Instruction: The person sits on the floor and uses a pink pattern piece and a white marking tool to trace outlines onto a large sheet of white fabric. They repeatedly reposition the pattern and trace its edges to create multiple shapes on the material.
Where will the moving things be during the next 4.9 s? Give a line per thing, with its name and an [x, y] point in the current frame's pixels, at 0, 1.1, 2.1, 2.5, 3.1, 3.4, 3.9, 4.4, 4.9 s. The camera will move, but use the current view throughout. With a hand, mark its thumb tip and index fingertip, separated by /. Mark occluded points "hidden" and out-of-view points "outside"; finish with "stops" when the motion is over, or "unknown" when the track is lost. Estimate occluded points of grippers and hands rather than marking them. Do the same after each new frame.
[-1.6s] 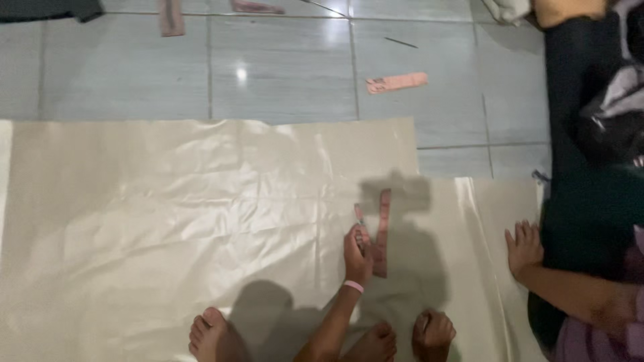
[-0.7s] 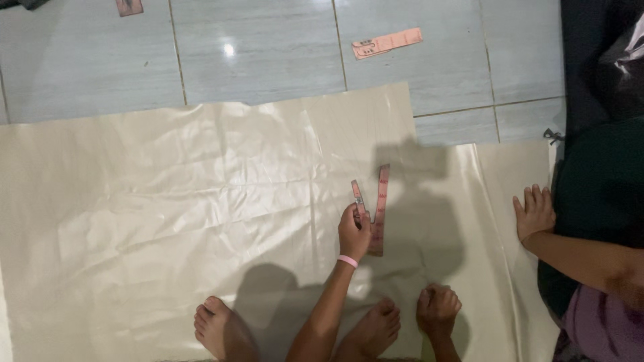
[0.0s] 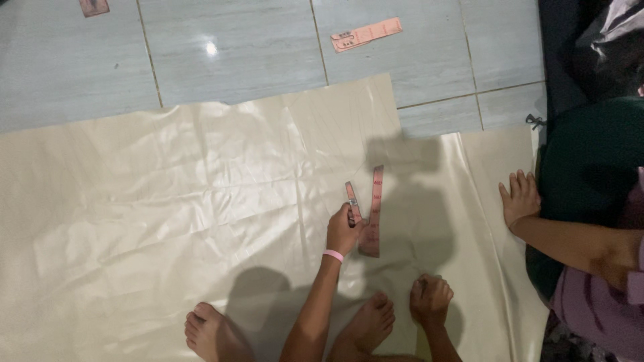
pink V-shaped pattern piece: [370, 225] [364, 225] [342, 206] [339, 206] [339, 202] [337, 206] [341, 205] [338, 221] [337, 219]
bunch of pink pattern strips: [366, 34] [366, 34] [354, 56] [363, 51] [378, 97] [375, 111] [405, 116] [371, 129] [371, 125]
left hand: [364, 221]/[357, 215] [354, 215]/[346, 205] [339, 207]/[322, 188] [339, 201]/[323, 183] [339, 198]/[321, 178] [340, 197]/[317, 173] [347, 213]/[332, 180] [348, 234]/[328, 211] [342, 233]/[325, 211]
right hand: [526, 169]/[518, 150] [415, 283]/[420, 278] [348, 68]/[358, 51] [364, 52]/[370, 49] [383, 79]/[380, 78] [389, 99]/[382, 93] [424, 110]/[413, 97] [380, 109]/[372, 104] [385, 108]/[376, 99]

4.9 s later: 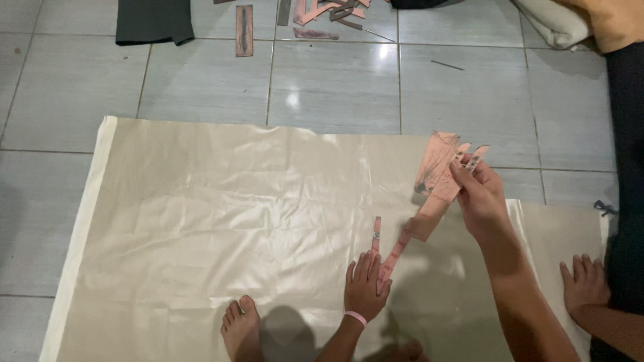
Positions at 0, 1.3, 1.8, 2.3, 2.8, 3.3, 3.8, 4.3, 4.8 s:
pink V-shaped pattern piece: [385, 265] [389, 271] [413, 300] [431, 292] [426, 291] [426, 280] [422, 282] [413, 277] [422, 276]
bunch of pink pattern strips: [441, 178] [399, 90] [399, 90] [399, 90] [399, 90] [399, 90] hidden hidden hidden
thin marking tool: hidden hidden [480, 236] hidden hidden hidden [452, 239] hidden hidden
left hand: [388, 281]/[376, 254] [392, 283]/[379, 257] [417, 333]/[404, 295] [433, 314]/[416, 280] [412, 307]/[414, 273] [418, 308]/[413, 278] [410, 295]/[410, 273] [386, 270]/[381, 253] [408, 293]/[403, 252]
right hand: [458, 163]/[450, 156] [416, 196]/[430, 190] [432, 229]/[440, 217] [460, 287]/[474, 271] [420, 174]/[426, 153] [393, 128]/[414, 92] [444, 234]/[449, 226] [415, 283]/[435, 246] [423, 282]/[440, 244]

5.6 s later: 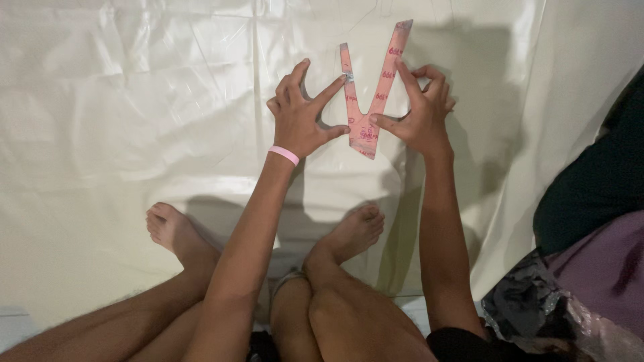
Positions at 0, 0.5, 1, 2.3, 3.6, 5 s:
pink V-shaped pattern piece: [369, 115] [369, 113] [367, 114] [379, 99] [383, 90] [377, 102]
thin marking tool: hidden hidden hidden hidden [349, 41] [405, 20]
left hand: [349, 139]/[343, 83] [350, 137]/[343, 82] [352, 141]/[343, 81] [369, 114]/[362, 95] [369, 105]/[366, 96] [357, 113]/[379, 71]
right hand: [369, 124]/[399, 66] [369, 124]/[397, 64] [370, 124]/[397, 63] [396, 97]/[425, 55] [372, 39]/[361, 47] [417, 30]/[408, 28]

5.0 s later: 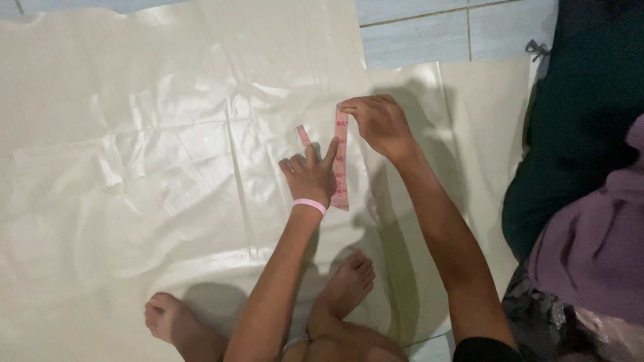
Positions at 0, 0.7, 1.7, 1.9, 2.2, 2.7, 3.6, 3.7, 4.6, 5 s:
pink V-shaped pattern piece: [338, 166] [337, 172] [337, 171] [339, 174] [336, 177] [336, 175] [370, 146] [369, 146] [364, 141] [365, 142]
thin marking tool: [341, 106] [347, 104] [338, 212] [355, 206] [319, 153] [313, 151] hidden hidden hidden hidden
left hand: [324, 178]/[334, 142] [324, 176]/[333, 140] [323, 180]/[333, 143] [321, 173]/[333, 143] [324, 190]/[332, 167] [325, 187]/[333, 168] [367, 178]/[346, 145] [361, 193]/[347, 148] [351, 207]/[352, 146] [352, 207]/[353, 145]
right hand: [352, 110]/[345, 110] [357, 104]/[353, 103] [357, 223]/[345, 218] [376, 210]/[366, 208] [339, 158]/[331, 155] [331, 153]/[325, 151] [390, 188]/[394, 162] [390, 188]/[394, 160] [383, 180]/[385, 155] [384, 180]/[385, 154]

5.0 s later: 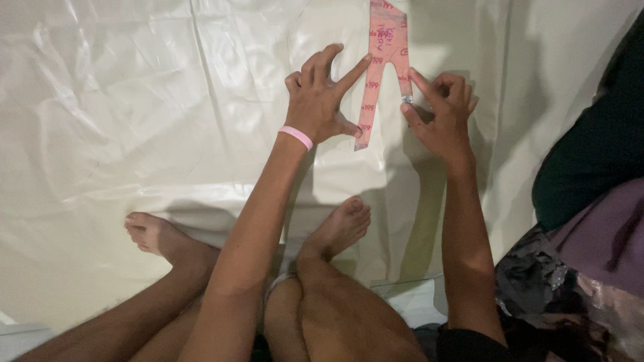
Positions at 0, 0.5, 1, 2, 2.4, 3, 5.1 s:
left hand: [358, 141]/[370, 60] [382, 109]/[383, 76] [423, 124]/[424, 79] [365, 106]/[396, 76] [358, 131]/[394, 72] [362, 143]/[390, 65] [395, 105]/[413, 85]
right hand: [403, 111]/[411, 76] [417, 106]/[425, 73] [388, 148]/[372, 145] [412, 99]/[427, 55] [411, 101]/[418, 65] [412, 101]/[419, 68] [434, 13]/[422, 14]

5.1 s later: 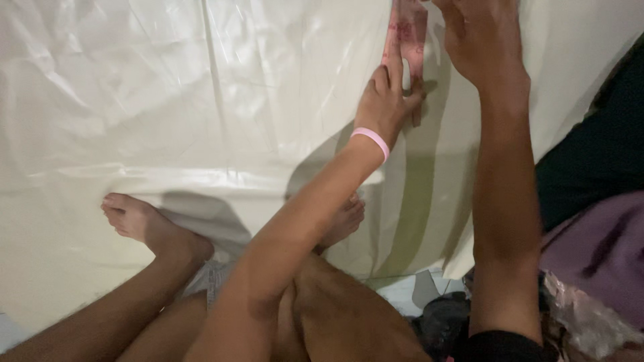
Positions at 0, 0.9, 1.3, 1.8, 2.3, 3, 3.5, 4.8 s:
pink V-shaped pattern piece: [406, 47] [403, 51] [405, 51] [403, 51] [402, 52] [401, 45] outside outside
thin marking tool: hidden [365, 152] [376, 141] [420, 111] [421, 131] [432, 115] hidden hidden
left hand: [397, 101]/[416, 82] [365, 101]/[411, 87] [362, 106]/[412, 69] [363, 108]/[417, 78] [362, 103]/[408, 87] [358, 115]/[391, 79] [15, 82]/outside [31, 218]/outside
right hand: [456, 11]/[444, 11] [390, 168]/[379, 165] [404, 155]/[389, 150] [436, 124]/[424, 116] [438, 140]/[431, 135] [456, 131]/[447, 125] [370, 126]/[375, 127] [166, 230]/[161, 213]

